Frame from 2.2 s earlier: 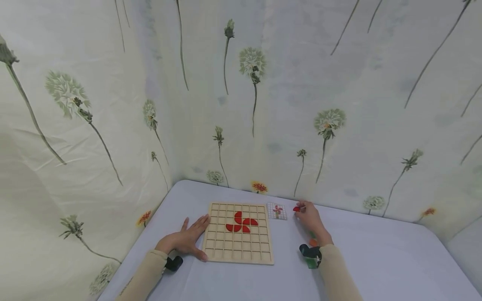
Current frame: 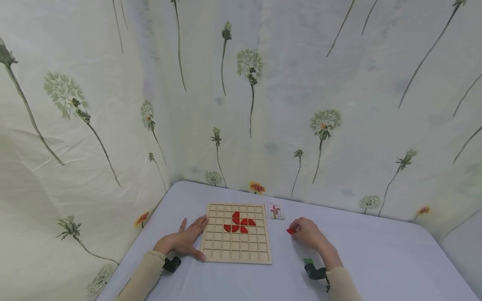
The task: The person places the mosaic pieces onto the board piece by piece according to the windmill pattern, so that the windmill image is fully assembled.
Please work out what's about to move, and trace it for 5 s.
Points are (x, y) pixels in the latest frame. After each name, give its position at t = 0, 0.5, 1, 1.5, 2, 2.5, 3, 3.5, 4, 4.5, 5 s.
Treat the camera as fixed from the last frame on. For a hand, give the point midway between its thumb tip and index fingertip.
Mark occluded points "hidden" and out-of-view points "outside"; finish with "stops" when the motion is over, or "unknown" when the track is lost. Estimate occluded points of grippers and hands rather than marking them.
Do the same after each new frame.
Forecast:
red quarter-circle mosaic piece: (291, 231) (291, 231) (288, 229) (288, 230) (288, 231) (288, 232) (288, 231) (287, 231) (287, 229) (274, 230) (253, 236)
right hand: (299, 229) (298, 230) (295, 229) (295, 229) (295, 226) (298, 224) (296, 227) (295, 228) (293, 228) (280, 229) (260, 234)

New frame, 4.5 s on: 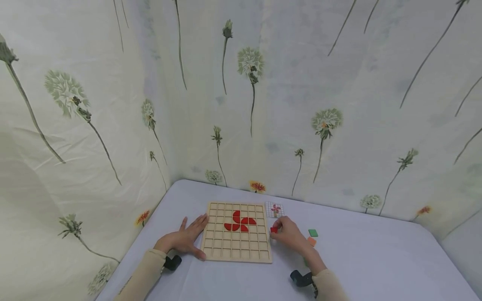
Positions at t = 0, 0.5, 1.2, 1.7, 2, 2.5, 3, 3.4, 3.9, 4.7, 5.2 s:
red quarter-circle mosaic piece: (274, 229) (253, 235) (245, 235) stops
green square mosaic piece: (313, 232) (313, 232) (313, 232) (313, 232) (313, 232) (313, 232) (313, 232) (313, 232) (313, 233) (311, 232) (290, 225)
right hand: (281, 228) (260, 233) (253, 233) (253, 233) (253, 232) (278, 227) (309, 219) (322, 221) (321, 227) (319, 230) (295, 224)

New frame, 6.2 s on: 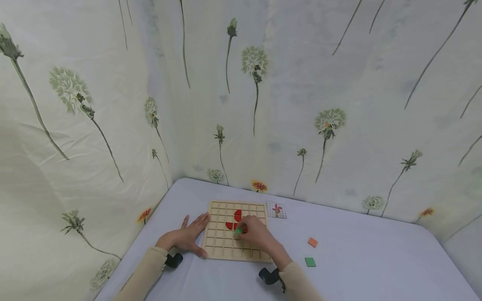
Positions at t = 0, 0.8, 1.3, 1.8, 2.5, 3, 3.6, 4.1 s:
orange square mosaic piece: (313, 242) (313, 242) (313, 242) (313, 242) (312, 242) (311, 241) (300, 230) (261, 229)
right hand: (246, 230) (245, 231) (246, 230) (274, 228) (318, 235) (320, 240) (308, 228) (269, 227)

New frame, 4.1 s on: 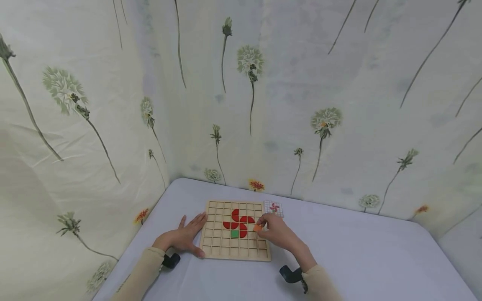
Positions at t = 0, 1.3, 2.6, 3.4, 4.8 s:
orange square mosaic piece: (258, 228) (235, 242) stops
green square mosaic piece: (307, 261) (307, 261) hidden (307, 261) (234, 250)
right hand: (266, 226) (243, 239) (305, 248) (312, 258) (242, 248)

